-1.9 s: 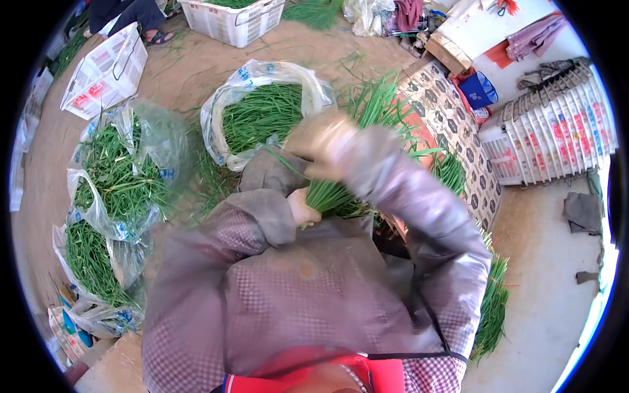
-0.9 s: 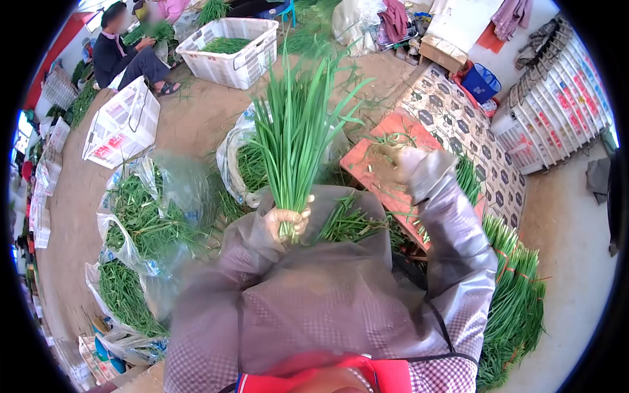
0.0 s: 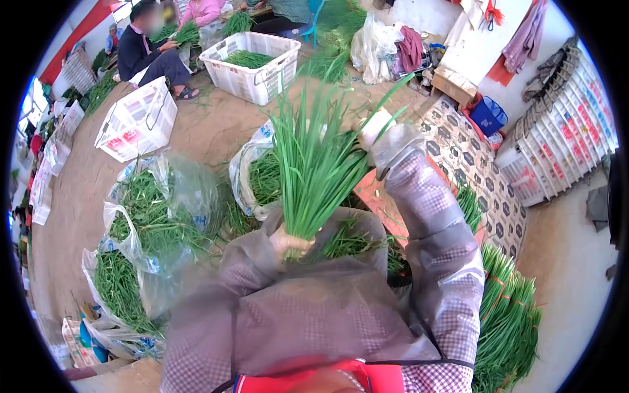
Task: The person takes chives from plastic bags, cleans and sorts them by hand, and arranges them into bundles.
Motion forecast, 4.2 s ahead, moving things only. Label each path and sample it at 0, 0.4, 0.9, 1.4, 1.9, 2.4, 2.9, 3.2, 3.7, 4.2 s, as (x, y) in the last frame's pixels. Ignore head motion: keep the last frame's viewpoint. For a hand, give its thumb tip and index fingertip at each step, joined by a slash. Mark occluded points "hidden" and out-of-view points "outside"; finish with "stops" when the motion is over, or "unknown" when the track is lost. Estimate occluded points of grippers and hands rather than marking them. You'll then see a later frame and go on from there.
large bunch of green chives: (313, 172) (310, 161) (313, 168) (289, 178) (291, 152) (344, 167) (475, 157) (445, 170) (490, 218) (461, 225)
left hand: (309, 248)/(318, 228) (308, 231)/(315, 212) (307, 242)/(311, 226) (299, 238)/(305, 225) (315, 215)/(322, 202) (344, 232)/(357, 235) (436, 210)/(447, 155) (427, 205)/(440, 174) (506, 219)/(508, 188) (436, 234)/(427, 228)
right hand: (361, 133)/(361, 126) (382, 115)/(381, 110) (362, 111)/(353, 87) (391, 117)/(393, 105) (325, 199)/(300, 193) (364, 184)/(330, 159) (457, 169)/(464, 146) (421, 192)/(427, 174) (512, 192)/(504, 183) (459, 225)/(461, 220)

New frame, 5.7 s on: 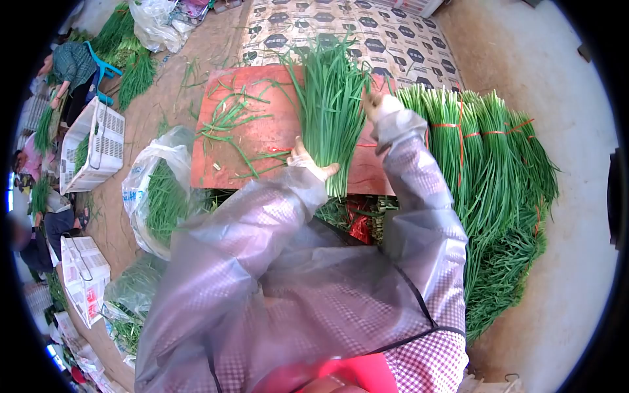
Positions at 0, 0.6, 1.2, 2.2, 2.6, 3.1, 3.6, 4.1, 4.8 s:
left hand: (335, 168)/(295, 137) (334, 169)/(294, 137) (333, 168)/(297, 141) (284, 187)/(285, 177) (264, 219)/(269, 214) (283, 183)/(283, 173) (292, 172)/(292, 171) (259, 156)/(259, 161) (111, 195)/(119, 179)
right hand: (363, 102)/(364, 97) (353, 69)/(353, 68) (299, 147)/(290, 136) (302, 140)/(291, 134) (301, 142)/(295, 135) (306, 145)/(291, 138) (303, 145)/(290, 135) (296, 161)/(289, 115) (296, 158)/(287, 141)

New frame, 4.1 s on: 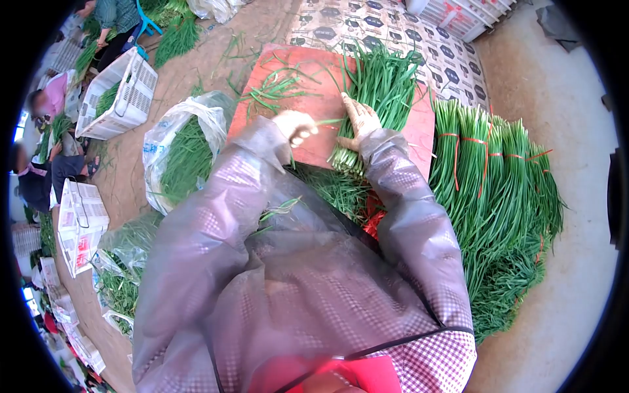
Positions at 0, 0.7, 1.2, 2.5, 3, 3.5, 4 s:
clear plastic bag of chives: (187, 152) (191, 155) (193, 153) (195, 161) (205, 169) (202, 171) (209, 171)
left hand: (312, 125)/(311, 129) (148, 127)/(159, 115) (179, 182)/(179, 174) (177, 199)/(175, 187) (225, 197)/(232, 188) (201, 216)/(205, 214) (188, 229)/(193, 227)
right hand: (341, 140)/(344, 96) (341, 138)/(335, 120) (187, 170)/(183, 146) (217, 152)/(215, 151) (243, 166)/(249, 150) (217, 178)/(218, 176) (192, 202)/(183, 193)

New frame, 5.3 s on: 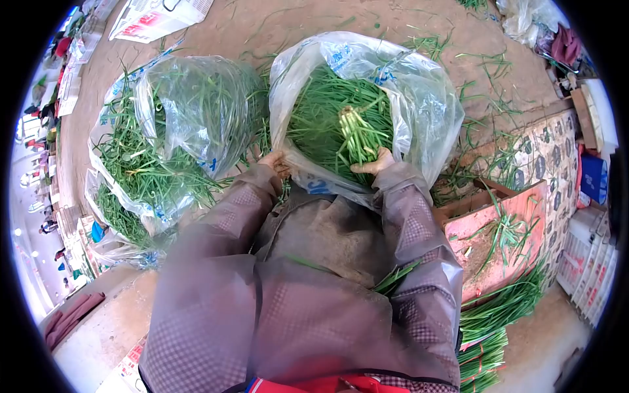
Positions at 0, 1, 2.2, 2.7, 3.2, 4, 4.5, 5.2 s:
small handful of green chives: (360, 140) (340, 136) (365, 131) (368, 143) (402, 172) (242, 383) (177, 318) outside
left hand: (280, 152)/(284, 152) (328, 117)/(343, 128) (364, 135)/(369, 141) (390, 197)/(384, 167) (288, 318)/(284, 269) (193, 333)/(226, 327) (191, 329)/(207, 324) (243, 392)/(238, 382)
right hand: (352, 171)/(351, 147) (330, 173)/(328, 156) (334, 166)/(344, 127) (358, 149)/(374, 114) (455, 160)/(470, 116) (242, 378)/(217, 373) (236, 374)/(195, 381) outside

